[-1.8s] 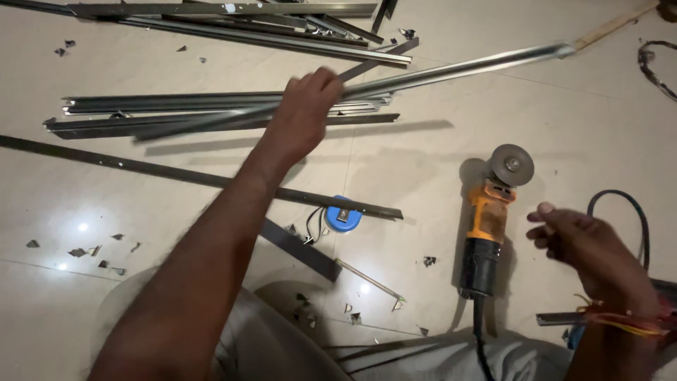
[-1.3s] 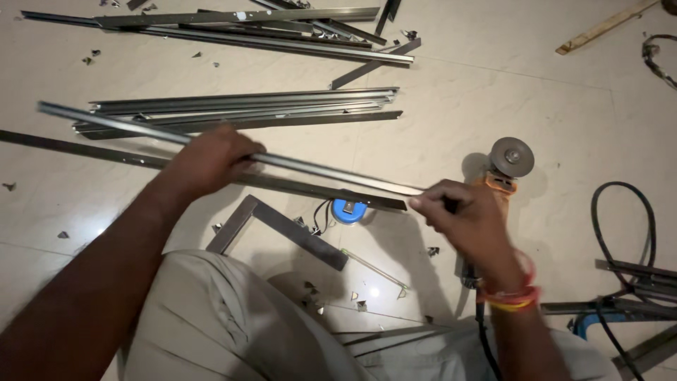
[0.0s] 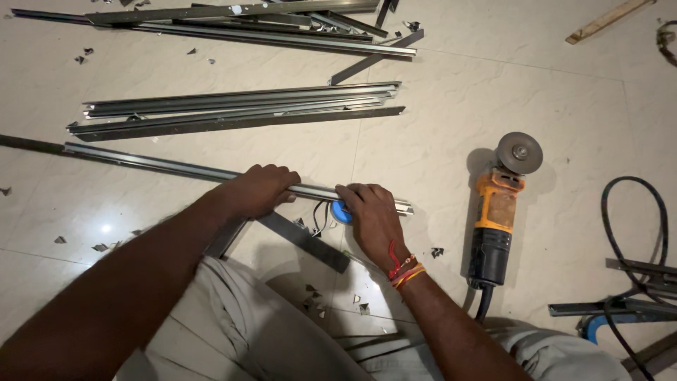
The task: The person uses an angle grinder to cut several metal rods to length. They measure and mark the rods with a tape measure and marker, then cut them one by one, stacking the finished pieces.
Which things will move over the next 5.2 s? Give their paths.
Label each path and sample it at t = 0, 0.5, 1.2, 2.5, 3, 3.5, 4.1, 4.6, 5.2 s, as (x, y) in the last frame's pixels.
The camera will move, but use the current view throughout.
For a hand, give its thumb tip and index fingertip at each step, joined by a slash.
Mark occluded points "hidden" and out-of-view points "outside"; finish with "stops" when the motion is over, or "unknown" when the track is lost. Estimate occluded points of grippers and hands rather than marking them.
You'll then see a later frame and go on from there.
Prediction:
short silver grooved metal channel: (239, 178) (222, 168) (286, 135) (289, 135) (295, 136) (292, 145) stops
long dark metal rod with white spots: (148, 166) (160, 159) (234, 129) (244, 132) (257, 135) stops
left hand: (293, 201)/(293, 190) (329, 192)/(298, 168) (360, 163)/(343, 150) (388, 166)/(394, 150) (393, 176)/(397, 152) (387, 180)/(391, 158) stops
right hand: (356, 207)/(338, 185) (433, 226)/(416, 209) (461, 168)/(451, 152) (447, 179)/(439, 162) (446, 182)/(440, 166) (441, 187)/(437, 169) stops

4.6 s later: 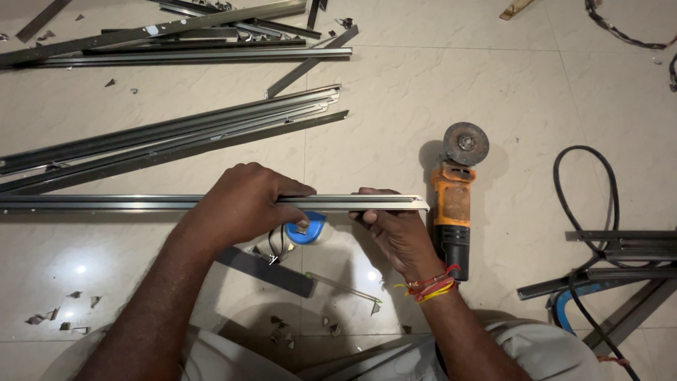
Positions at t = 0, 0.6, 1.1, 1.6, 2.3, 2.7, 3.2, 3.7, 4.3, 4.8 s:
short silver grooved metal channel: (196, 202) (194, 203) (193, 200) (177, 185) (168, 184) (194, 189) (208, 201) (299, 179) (388, 199) (386, 195)
long dark metal rod with white spots: (148, 206) (147, 208) (140, 206) (121, 193) (103, 192) (115, 196) (110, 206) (144, 189) (175, 200) (174, 197)
left hand: (307, 223)/(308, 199) (304, 226)/(306, 201) (305, 219)/(307, 200) (288, 200)/(287, 181) (282, 200)/(281, 180) (319, 203)/(320, 187) (323, 211)/(326, 199) (296, 197)/(284, 181) (289, 211)/(278, 201) (287, 208)/(273, 200)
right hand: (366, 212)/(361, 193) (363, 213)/(359, 194) (364, 210)/(361, 191) (410, 186)/(417, 165) (398, 186)/(393, 174) (352, 195)/(339, 189) (347, 193)/(342, 197) (450, 170)/(450, 176) (545, 181)/(561, 199) (544, 175)/(553, 188)

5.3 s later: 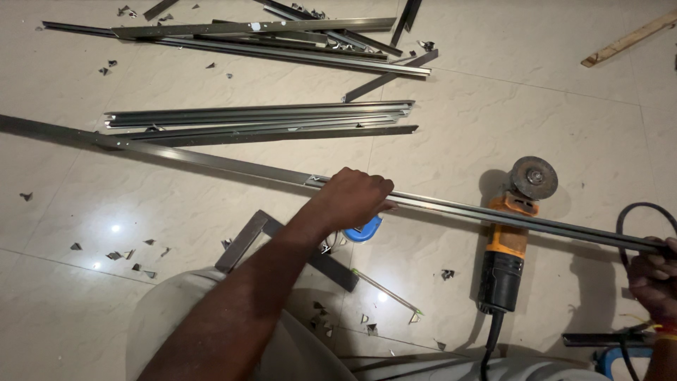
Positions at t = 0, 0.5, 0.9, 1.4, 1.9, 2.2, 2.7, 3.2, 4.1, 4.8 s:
short silver grooved metal channel: (491, 215) (491, 218) (500, 238) (446, 216) (437, 212) (433, 215) (443, 215) (451, 217) stops
long dark metal rod with white spots: (288, 177) (287, 179) (281, 194) (265, 182) (258, 179) (254, 179) (258, 179) (263, 182) stops
clear pen with green ends: (387, 292) (387, 292) (387, 292) (436, 238) (412, 178) (408, 191) (357, 123) (337, 146) (340, 149) (343, 147)
left hand: (394, 209)/(378, 197) (395, 209)/(376, 200) (404, 228)/(388, 216) (364, 210)/(360, 201) (352, 208)/(352, 204) (350, 208)/(351, 204) (360, 209)/(362, 205) (358, 208)/(365, 205) (357, 209)/(364, 204) (360, 210)/(369, 202)
right hand: (657, 224)/(659, 233) (668, 233)/(647, 236) (402, 313)/(409, 291) (379, 236)/(392, 239) (371, 158)/(373, 159) (372, 201)/(375, 202) (271, 161)/(276, 158) (264, 174)/(270, 174) (266, 177)/(273, 175) (268, 173)/(275, 167)

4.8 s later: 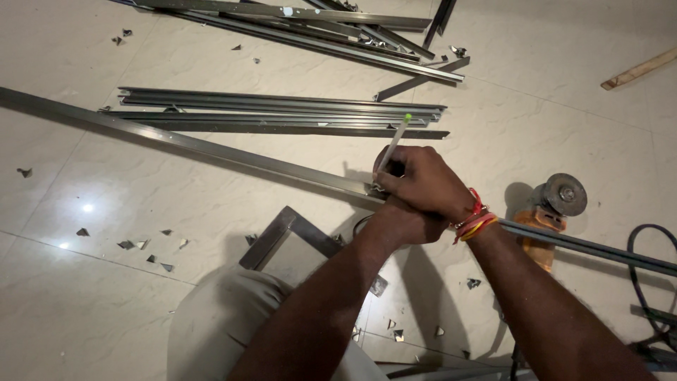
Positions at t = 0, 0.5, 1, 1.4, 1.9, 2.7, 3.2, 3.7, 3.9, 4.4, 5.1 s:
short silver grooved metal channel: (550, 238) (549, 237) (549, 239) (549, 239) (551, 233) (582, 249) (602, 241) (523, 255) (458, 213) (344, 157) (313, 157)
long dark metal rod with white spots: (338, 183) (338, 182) (338, 184) (338, 184) (346, 183) (397, 212) (420, 202) (492, 134) (490, 116) (390, 128) (433, 154)
clear pen with green ends: (391, 150) (391, 151) (390, 150) (387, 156) (558, 140) (622, 239) (661, 244) (484, 218) (425, 209) (435, 200) (446, 189)
blue tape measure: hidden hidden hidden hidden hidden (395, 230) (395, 230) (395, 230) (395, 230) (395, 230) (436, 197)
left hand: (443, 221)/(449, 213) (445, 218)/(450, 212) (443, 221)/(447, 216) (445, 221)/(450, 213) (458, 221)/(447, 213) (511, 248)/(500, 236) (384, 213)/(385, 187) (451, 137)/(444, 119) (464, 128)/(456, 106) (426, 152)/(422, 131) (451, 165)/(442, 155)
right hand: (376, 179)/(377, 172) (379, 180)/(381, 175) (374, 180)/(376, 176) (376, 183)/(377, 178) (491, 174)/(476, 176) (592, 239)/(579, 248) (635, 244)/(631, 257) (506, 256)/(499, 269) (411, 229)/(402, 259) (334, 214)/(340, 218) (460, 206)/(469, 198)

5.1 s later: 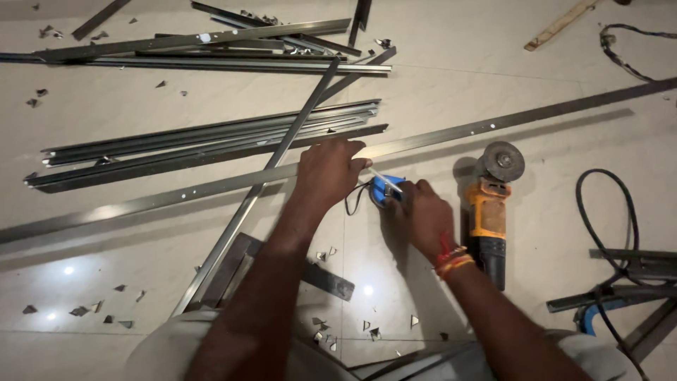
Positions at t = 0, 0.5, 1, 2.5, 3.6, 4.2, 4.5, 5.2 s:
long dark metal rod with white spots: (333, 162) (355, 176) (368, 158) (425, 207) (390, 193) (378, 200) stops
clear pen with green ends: (387, 182) (402, 278) stops
orange and black angle grinder: (489, 218) (489, 218) (492, 222) (571, 234) (503, 238) (477, 245) (470, 245) (466, 244)
left hand: (369, 163)/(362, 155) (381, 177)/(375, 169) (375, 163)/(368, 152) (569, 343)/(591, 269) (411, 202)/(394, 187) (406, 201)/(387, 198) stops
right hand: (392, 199)/(400, 189) (479, 226)/(488, 216) (486, 225)/(482, 235) (620, 237)/(574, 224) (510, 236)/(511, 225) (470, 240)/(478, 232) (462, 241)/(472, 230) (452, 239)/(465, 232)

